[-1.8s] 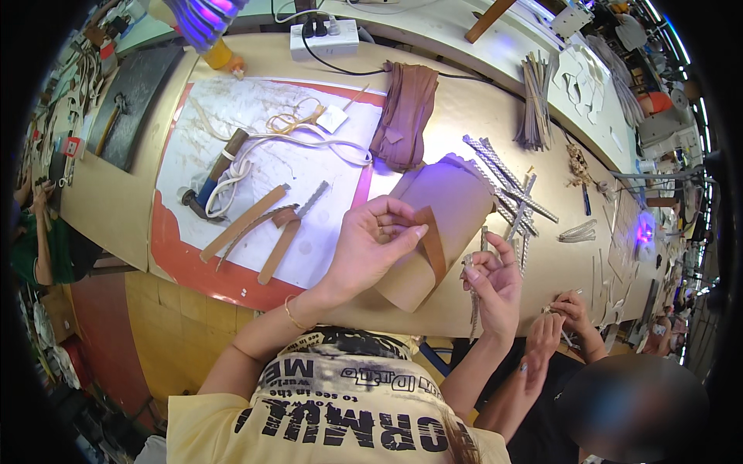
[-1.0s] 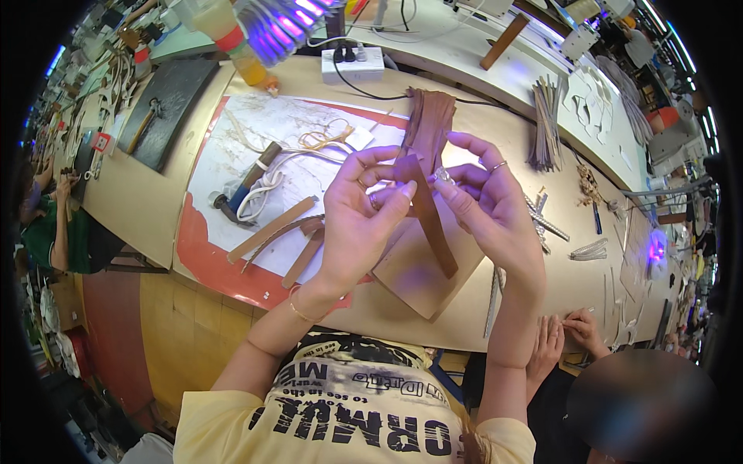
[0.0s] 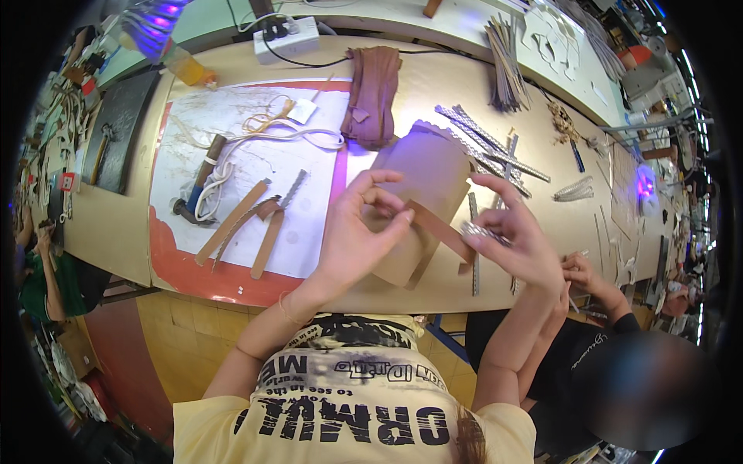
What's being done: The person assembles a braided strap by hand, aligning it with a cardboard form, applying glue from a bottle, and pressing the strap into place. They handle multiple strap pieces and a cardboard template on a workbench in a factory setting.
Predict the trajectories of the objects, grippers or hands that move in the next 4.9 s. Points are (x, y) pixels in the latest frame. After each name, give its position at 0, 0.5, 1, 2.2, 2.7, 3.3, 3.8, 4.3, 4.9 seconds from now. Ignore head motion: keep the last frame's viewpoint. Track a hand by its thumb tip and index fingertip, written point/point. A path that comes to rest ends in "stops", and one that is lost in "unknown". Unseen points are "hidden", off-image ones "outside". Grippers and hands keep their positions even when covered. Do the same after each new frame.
brown leather strip: (441, 231) (426, 218) (427, 217) (425, 217) (429, 218) (417, 210) (428, 214) stops
silver braided strap: (476, 231) (459, 221) (458, 220) (432, 201) (475, 255) (465, 278) (418, 273) (339, 223) (349, 263)
left hand: (406, 218)/(397, 179) (394, 208)/(384, 173) (370, 228)/(401, 205) (375, 239)/(401, 210) (378, 241)/(399, 214) (395, 227)/(400, 199) (393, 228)/(392, 222) (299, 207)/(323, 221) (293, 205)/(312, 216)
right hand: (470, 239)/(475, 178) (455, 226)/(457, 177) (454, 227)/(457, 177) (433, 209)/(430, 193) (468, 185)/(448, 171) (455, 208)/(441, 193) (411, 246)/(398, 238) (340, 249)/(335, 252) (316, 244)/(318, 254)

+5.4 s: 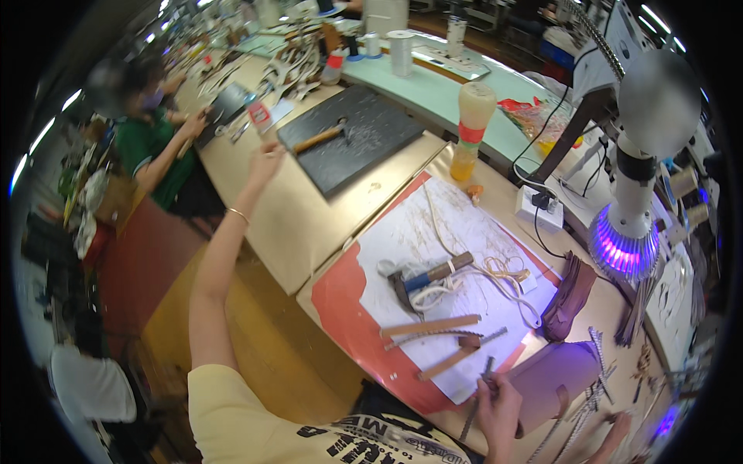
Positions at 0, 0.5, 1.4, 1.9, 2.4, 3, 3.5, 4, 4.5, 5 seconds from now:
silver braided strap: (477, 400) outside (523, 427) (539, 421) (539, 421) (539, 421) (547, 426) stops
glue bottle with red label and blue cap: (261, 118) (254, 111) (234, 153) outside outside (593, 432) stops
left hand: (282, 149)/(279, 147) (282, 87)/(282, 88) (263, 162)/(274, 148) outside/(526, 439) outside/(525, 448) (504, 453)/(528, 435) stops
right hand: (483, 380)/(486, 378) (542, 450)/(538, 445) (551, 413)/(550, 415) (527, 446)/(556, 437) outside (587, 415)/(605, 422) stops

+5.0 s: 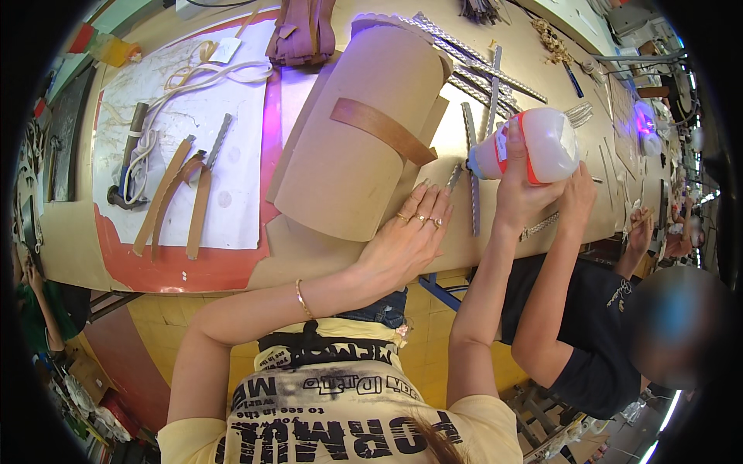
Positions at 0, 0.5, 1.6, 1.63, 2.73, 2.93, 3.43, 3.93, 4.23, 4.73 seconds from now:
silver braided strap: (453, 178) (453, 178) (431, 221) (431, 222) (426, 224) (427, 223) (429, 222) (429, 222) (432, 221) (429, 228)
glue bottle with red label and blue cap: (527, 148) (524, 150) (520, 175) (519, 176) (493, 219) (488, 231) (468, 256) (457, 271) (474, 266) (524, 266)
right hand: (509, 125)/(539, 124) (506, 127)/(534, 124) (492, 150)/(531, 146) (490, 151)/(530, 146) (456, 203)/(505, 191) (444, 219)/(490, 203) (422, 250)/(460, 231) (413, 266)/(442, 246) (474, 263)/(484, 239) (574, 290)/(528, 230)

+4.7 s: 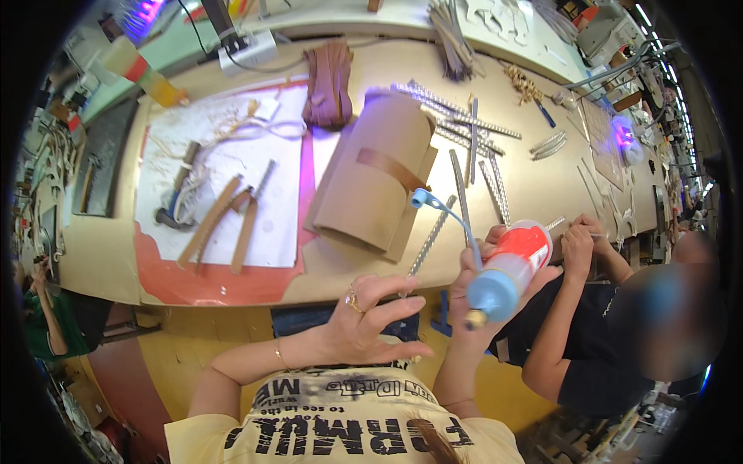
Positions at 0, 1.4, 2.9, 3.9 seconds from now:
silver braided strap: (428, 244) (428, 244) (374, 153) (371, 151)
glue bottle with red label and blue cap: (511, 267) (178, 101) stops
left hand: (426, 350)/(415, 298) (188, 93)/(142, 90) (380, 217)/(370, 178) (381, 221)/(374, 178)
right hand: (555, 275)/(502, 230) (443, 237)/(474, 209) (401, 164)/(418, 185) (402, 160)/(418, 178)

